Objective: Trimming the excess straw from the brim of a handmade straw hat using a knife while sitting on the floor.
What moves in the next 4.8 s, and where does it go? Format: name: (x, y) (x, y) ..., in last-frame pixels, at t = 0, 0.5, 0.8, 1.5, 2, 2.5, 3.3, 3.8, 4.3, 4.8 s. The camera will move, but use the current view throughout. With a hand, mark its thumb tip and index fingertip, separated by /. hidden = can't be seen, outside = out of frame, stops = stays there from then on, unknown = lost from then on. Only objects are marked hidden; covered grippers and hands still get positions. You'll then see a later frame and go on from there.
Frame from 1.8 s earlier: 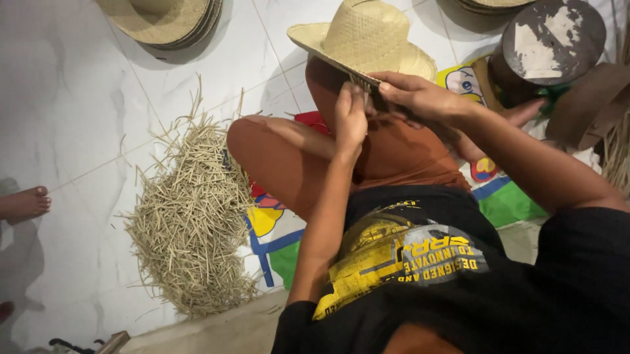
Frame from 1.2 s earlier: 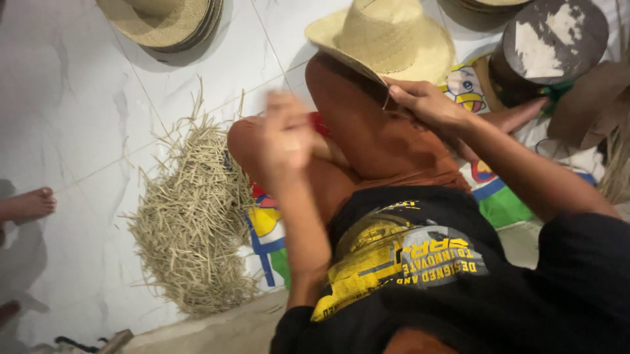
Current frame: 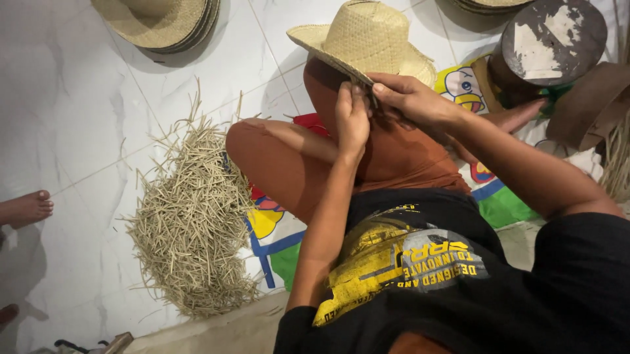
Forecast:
woven straw hat: (364, 43) (388, 28) (375, 40) (371, 42) (373, 41) (385, 36) (371, 41) stops
knife with wooden handle: (379, 94) (408, 101) (387, 95) (380, 89) (376, 88) (405, 96) (379, 89) (381, 81) (394, 94) (384, 87)
left hand: (356, 88)/(365, 93) (202, 144)/(185, 148) (325, 89)/(334, 82) (359, 85)/(369, 86) (359, 87)/(367, 92) (228, 142)/(212, 136) (363, 92)/(368, 89) (345, 99)/(342, 92) (336, 93)/(341, 85) (367, 88)/(373, 90)
right hand: (380, 85)/(362, 72) (397, 83)/(381, 73) (373, 74)/(366, 93) (383, 83)/(366, 80) (379, 87)/(364, 82) (396, 74)/(398, 97) (383, 86)/(366, 82) (382, 92)/(373, 83) (382, 76)/(378, 94) (388, 85)/(370, 81)

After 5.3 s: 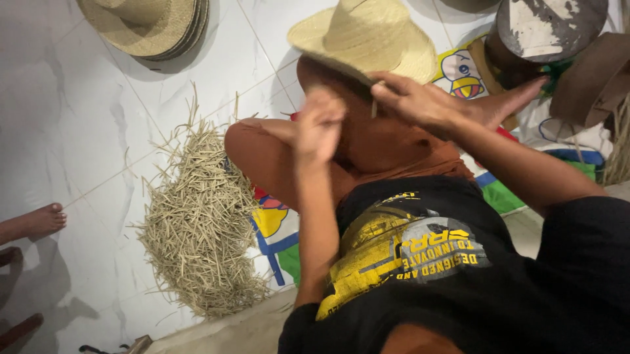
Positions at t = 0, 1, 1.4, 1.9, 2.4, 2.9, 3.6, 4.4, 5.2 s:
woven straw hat: (364, 37) (347, 42) (349, 42) (355, 34) (352, 42) (350, 42) (363, 35) (313, 37) (245, 55)
knife with wooden handle: (372, 83) (363, 86) (362, 86) (366, 77) (374, 91) (365, 87) (389, 95) (438, 64) (380, 72)
left hand: (322, 104)/(314, 107) (345, 88)/(349, 86) (345, 89)/(349, 90) (320, 110)/(305, 103) (320, 93)/(334, 83) (353, 86)/(362, 84) (191, 160)/(181, 156) (266, 82)/(278, 71) (229, 115)/(226, 104)
right hand: (373, 94)/(362, 86) (366, 83)/(349, 79) (365, 83)/(349, 80) (372, 84)/(361, 79) (360, 72)/(371, 100) (368, 81)/(352, 80) (382, 82)/(371, 85) (443, 5)/(421, 17) (369, 50)/(366, 62)

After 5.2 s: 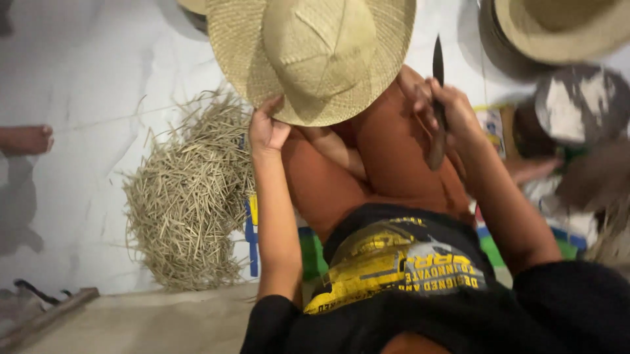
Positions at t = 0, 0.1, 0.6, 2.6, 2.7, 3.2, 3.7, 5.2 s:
woven straw hat: (313, 47) (274, 13) outside outside outside outside hidden hidden
knife with wooden handle: (438, 102) (431, 106) (423, 93) hidden hidden (400, 107) (428, 111) (415, 118)
fringed straw hat: hidden hidden outside outside outside (413, 86) (408, 82) (414, 83)
left hand: (277, 97)/(278, 85) (250, 64)/(245, 53) outside (282, 113)/(260, 101) (284, 116)/(262, 103) (353, 122)/(351, 113) (313, 112)/(313, 100) (399, 137)/(381, 123)
right hand: (435, 79)/(427, 90) (430, 81)/(428, 93) (422, 69)/(418, 80) outside (524, 12)/(526, 4) (397, 132)/(398, 124) (413, 137)/(413, 131) (403, 137)/(406, 132)

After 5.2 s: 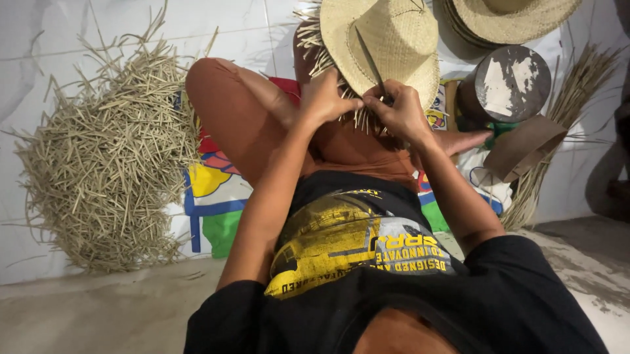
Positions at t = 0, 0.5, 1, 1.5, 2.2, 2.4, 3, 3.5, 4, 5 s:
knife with wooden handle: (380, 85) (383, 88) (368, 91) (368, 89) (369, 86) (364, 99) (358, 94) (345, 92) (332, 91) (360, 51)
fringed straw hat: (379, 47) (377, 47) (370, 46) (361, 50) (358, 48) (361, 47) (359, 45) (355, 50) (346, 47) (342, 33)
left hand: (360, 105)/(341, 88) (347, 86)/(344, 90) (343, 84)/(342, 81) (339, 86)/(342, 68) (334, 104)/(316, 93) (359, 100)/(345, 90) (335, 88)/(337, 87) (326, 88)/(327, 87) (317, 81)/(319, 86) (341, 88)/(323, 48)
right hand: (366, 105)/(369, 99) (382, 101)/(385, 90) (384, 120)/(376, 78) (356, 106)/(351, 70) (385, 120)/(374, 82) (387, 128)/(372, 100) (379, 125)/(365, 96) (346, 105)/(330, 69) (353, 118)/(339, 85) (355, 75)/(355, 48)

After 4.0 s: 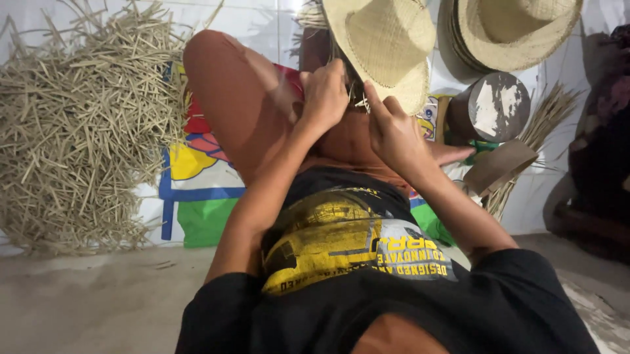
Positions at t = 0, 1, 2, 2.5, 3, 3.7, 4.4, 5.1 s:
knife with wooden handle: (360, 87) (395, 52) (385, 61) (377, 81) (369, 83) (377, 72) (385, 61) (382, 72)
fringed straw hat: (379, 45) (379, 30) (388, 38) (382, 36) (381, 36) (384, 34) (379, 31) (391, 39)
left hand: (340, 76)/(342, 80) (365, 85)/(358, 42) (358, 69)/(350, 82) (347, 75)/(348, 85) (347, 70)/(348, 72) (364, 78)/(362, 76) (336, 52)/(332, 39) (363, 88)/(353, 88)
right hand: (377, 117)/(369, 82) (386, 75)/(389, 48) (376, 83)/(375, 58) (378, 104)/(377, 70) (386, 117)/(377, 88) (373, 105)/(366, 79) (381, 87)/(381, 55) (381, 98)/(383, 62)

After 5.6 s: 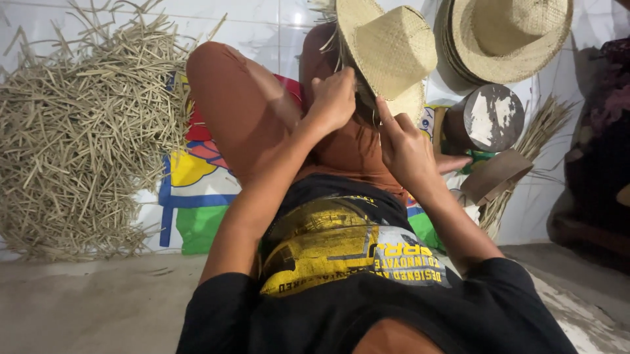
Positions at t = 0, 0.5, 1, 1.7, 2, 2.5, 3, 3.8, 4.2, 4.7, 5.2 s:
knife with wooden handle: (372, 100) (365, 99) (359, 98) (379, 81) (388, 75) (386, 81) (377, 84) (367, 96) (375, 93) (384, 89) (389, 90)
fringed straw hat: (386, 53) (385, 51) (374, 52) (374, 50) (371, 46) (374, 48) (375, 47) (374, 50) (376, 49) (370, 50) (364, 52)
left hand: (350, 85)/(352, 87) (356, 91)/(359, 85) (345, 81)/(347, 80) (223, 96)/(208, 85) (339, 56)/(340, 42) (366, 100)/(347, 81) (350, 83)/(348, 85) (344, 91)/(353, 81) (347, 90)/(350, 93) (176, 110)/(163, 103) (361, 106)/(332, 69)
right hand: (384, 130)/(377, 100) (371, 113)/(365, 83) (375, 132)/(369, 94) (373, 100)/(376, 87) (380, 98)/(382, 81) (381, 106)/(378, 85) (380, 111)/(379, 80) (387, 125)/(377, 94) (371, 114)/(361, 81) (382, 109)/(385, 81) (396, 115)/(393, 80)

